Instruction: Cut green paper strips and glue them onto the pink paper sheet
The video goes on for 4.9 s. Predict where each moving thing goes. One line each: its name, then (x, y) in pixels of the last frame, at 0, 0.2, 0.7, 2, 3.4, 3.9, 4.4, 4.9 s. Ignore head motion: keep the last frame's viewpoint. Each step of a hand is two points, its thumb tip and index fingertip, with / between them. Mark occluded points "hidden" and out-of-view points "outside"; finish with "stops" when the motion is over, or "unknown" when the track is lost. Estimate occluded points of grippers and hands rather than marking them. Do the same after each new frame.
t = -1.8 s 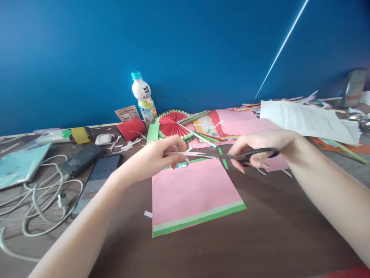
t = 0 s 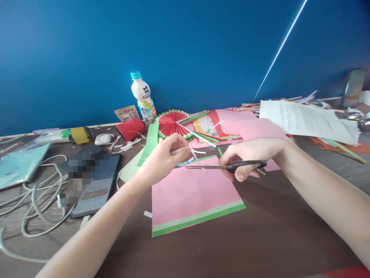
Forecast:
black-handled scissors: (227, 168) (226, 167) (220, 174) (235, 154) (233, 156) (230, 162) (230, 157) (229, 157)
roll of white double-sided tape: (183, 158) (185, 160) (191, 165) (185, 160) (178, 158) (178, 157) (179, 158) (181, 160)
left hand: (192, 150)/(186, 152) (196, 152)/(186, 151) (205, 162)/(189, 157) (191, 160)/(187, 153) (186, 160)/(186, 152) (185, 157)/(185, 150) (186, 160)/(187, 152) (188, 160)/(187, 154)
right hand: (235, 185)/(234, 178) (235, 185)/(233, 179) (229, 194)/(228, 186) (244, 166)/(237, 168) (242, 171)/(239, 170) (242, 177)/(238, 174) (239, 171)/(235, 171) (238, 169)/(230, 171)

